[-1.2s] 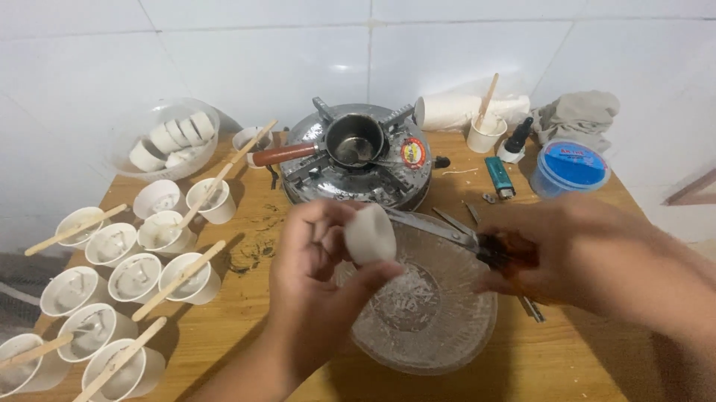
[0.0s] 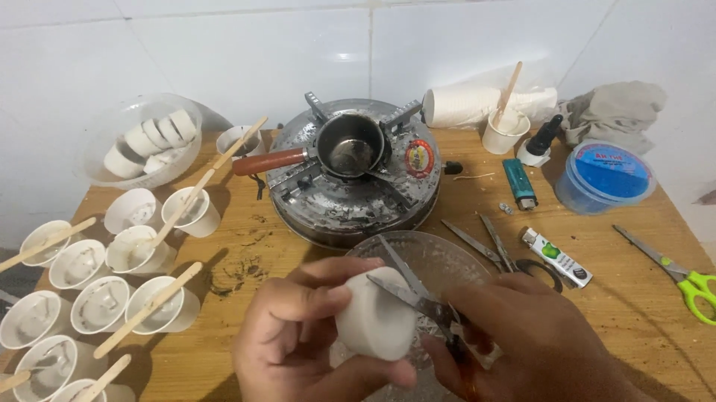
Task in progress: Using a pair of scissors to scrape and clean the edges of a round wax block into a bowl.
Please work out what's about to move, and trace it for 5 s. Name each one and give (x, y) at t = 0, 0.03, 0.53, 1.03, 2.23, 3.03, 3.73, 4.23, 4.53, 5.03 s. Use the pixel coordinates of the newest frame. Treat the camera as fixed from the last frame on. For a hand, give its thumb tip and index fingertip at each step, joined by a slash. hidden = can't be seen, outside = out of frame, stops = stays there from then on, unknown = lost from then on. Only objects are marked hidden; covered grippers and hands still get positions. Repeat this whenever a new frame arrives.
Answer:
round white wax block: (376, 314) (377, 315) (375, 302) stops
left hand: (415, 378)/(339, 301) (415, 383)/(344, 300) (351, 328)/(365, 253) (342, 311)/(371, 252) (369, 330)/(375, 243) (369, 338)/(378, 249) (355, 327)/(380, 249) (351, 327)/(379, 249) (355, 325)/(384, 251) (355, 332)/(382, 253)
right hand: (429, 340)/(453, 329) (430, 340)/(452, 326) (435, 341)/(456, 327) (446, 328)/(480, 337) (447, 322)/(466, 325) (451, 325)/(472, 332) (444, 337)/(448, 314) (439, 327)/(465, 333) (450, 339)/(465, 324) (450, 339)/(468, 332)

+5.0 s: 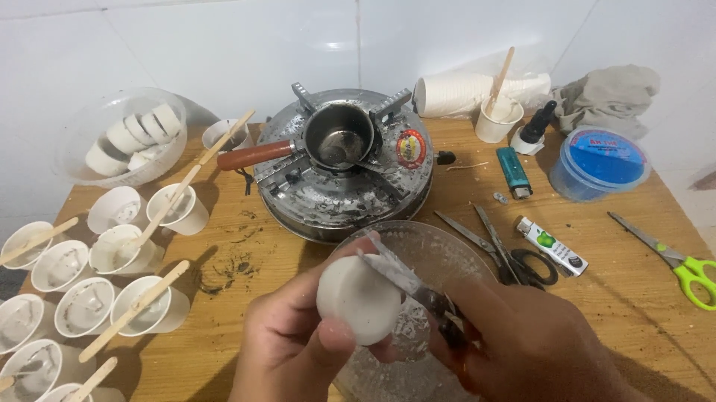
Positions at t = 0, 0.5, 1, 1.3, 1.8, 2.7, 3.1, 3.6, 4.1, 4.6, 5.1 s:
left hand: (339, 330)/(371, 246) (341, 333)/(375, 244) (341, 342)/(378, 249) (339, 337)/(380, 249) stops
right hand: (445, 332)/(462, 325) (444, 328)/(467, 321) (450, 323)/(467, 320) (439, 315)/(458, 323) (442, 326)/(464, 322) (443, 317)/(467, 325) (440, 318)/(461, 329) (439, 315)/(480, 335) (440, 312)/(465, 326) (436, 312)/(468, 327) (420, 319)/(453, 321)

